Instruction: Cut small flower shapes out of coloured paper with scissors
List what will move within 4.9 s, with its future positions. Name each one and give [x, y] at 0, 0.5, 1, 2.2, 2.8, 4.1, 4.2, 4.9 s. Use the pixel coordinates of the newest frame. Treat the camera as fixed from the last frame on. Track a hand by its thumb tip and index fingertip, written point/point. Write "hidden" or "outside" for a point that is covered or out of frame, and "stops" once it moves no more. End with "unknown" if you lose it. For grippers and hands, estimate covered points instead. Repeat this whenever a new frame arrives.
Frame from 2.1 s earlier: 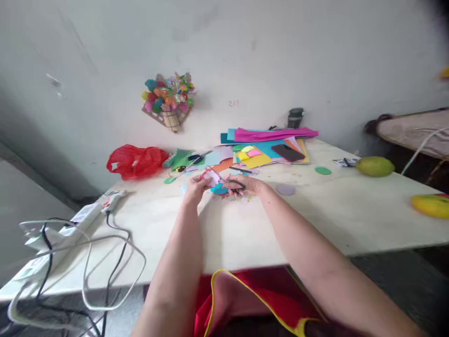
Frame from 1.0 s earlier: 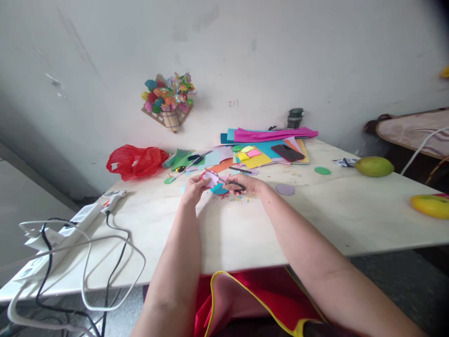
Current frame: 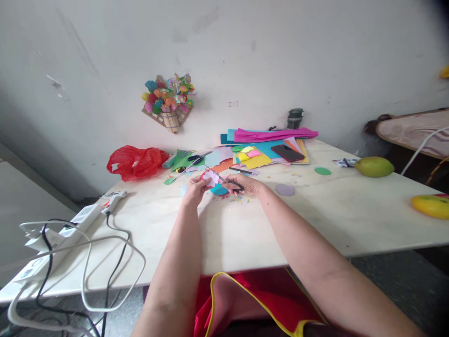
black-handled scissors: [227, 181] [227, 180] [227, 179] [227, 179] [228, 170] stops
lilac and red paper flower: [212, 177] [213, 178] [215, 178] [216, 178] [221, 184] [221, 185] [221, 185] [218, 180]
left hand: [212, 179]/[210, 178] [214, 178]/[210, 178] [215, 179]/[212, 182] [215, 180]/[212, 183] [221, 185]/[218, 186] [222, 184]/[222, 183] [223, 185]/[223, 183] [220, 181]/[218, 181]
right hand: [220, 187]/[225, 189] [219, 184]/[225, 186] [218, 184]/[227, 186] [219, 186]/[225, 186] [223, 182]/[225, 176] stops

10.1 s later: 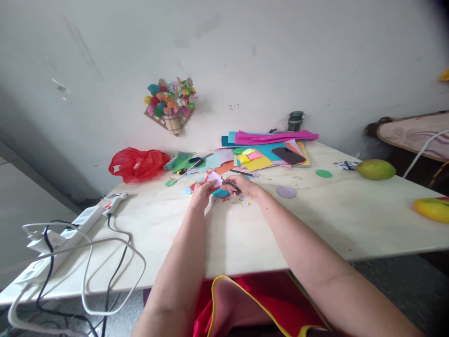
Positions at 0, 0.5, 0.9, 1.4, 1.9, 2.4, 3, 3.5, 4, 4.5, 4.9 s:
black-handled scissors: [227, 183] [227, 184] [227, 183] [226, 183] [227, 183] [230, 172] [231, 169] [230, 169] [231, 169] [229, 173] [225, 177]
lilac and red paper flower: [215, 179] [216, 179] [216, 179] [216, 179] [216, 179] [220, 181] [223, 185] [218, 179] [223, 185] [217, 180] [210, 176]
left hand: [217, 180]/[217, 178] [218, 181]/[219, 178] [218, 181]/[219, 180] [218, 181]/[217, 180] [218, 181]/[216, 181] [220, 182]/[217, 184] [224, 187]/[223, 186] [219, 182]/[217, 182] [223, 186]/[222, 185] [218, 181]/[216, 181] [213, 176]/[211, 178]
right hand: [220, 190]/[224, 188] [219, 192]/[223, 188] [219, 192]/[224, 188] [218, 191]/[223, 188] [218, 192]/[223, 189] [221, 180]/[227, 176] [227, 179]/[228, 173] [224, 179]/[227, 173] [225, 179]/[228, 172] [223, 183]/[225, 176] [220, 181]/[226, 185]

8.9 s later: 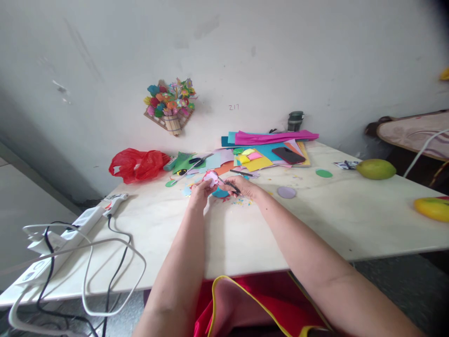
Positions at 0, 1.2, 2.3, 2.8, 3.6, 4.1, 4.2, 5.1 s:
black-handled scissors: [225, 183] [227, 182] [227, 183] [226, 183] [226, 182] [227, 182] [227, 182] [231, 172]
lilac and red paper flower: [210, 179] [214, 179] [216, 179] [216, 179] [214, 178] [212, 178] [212, 178] [223, 187]
left hand: [213, 178]/[211, 180] [216, 180]/[214, 182] [217, 181]/[217, 183] [217, 181]/[215, 183] [215, 180]/[214, 182] [212, 179]/[209, 180] [212, 178]/[209, 179] [223, 187]/[220, 189]
right hand: [218, 189]/[225, 190] [218, 186]/[226, 189] [216, 188]/[224, 188] [216, 189]/[223, 189] [217, 188]/[226, 188] [218, 188]/[227, 188] [218, 189]/[226, 189] [224, 182]/[227, 175]

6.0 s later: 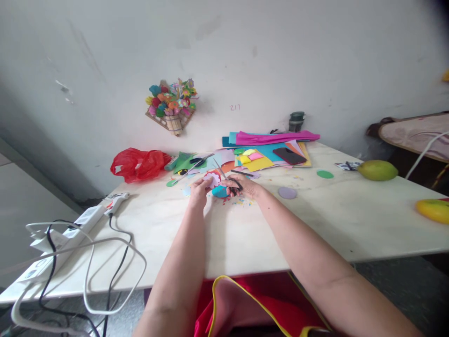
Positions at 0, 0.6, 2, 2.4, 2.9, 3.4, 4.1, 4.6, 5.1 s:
black-handled scissors: [225, 177] [226, 181] [227, 183] stops
right hand: [219, 184]/[226, 187] [219, 185]/[226, 190] [219, 188]/[225, 191] [219, 189]/[226, 191] [220, 191]/[228, 192] [221, 191]/[228, 192] stops

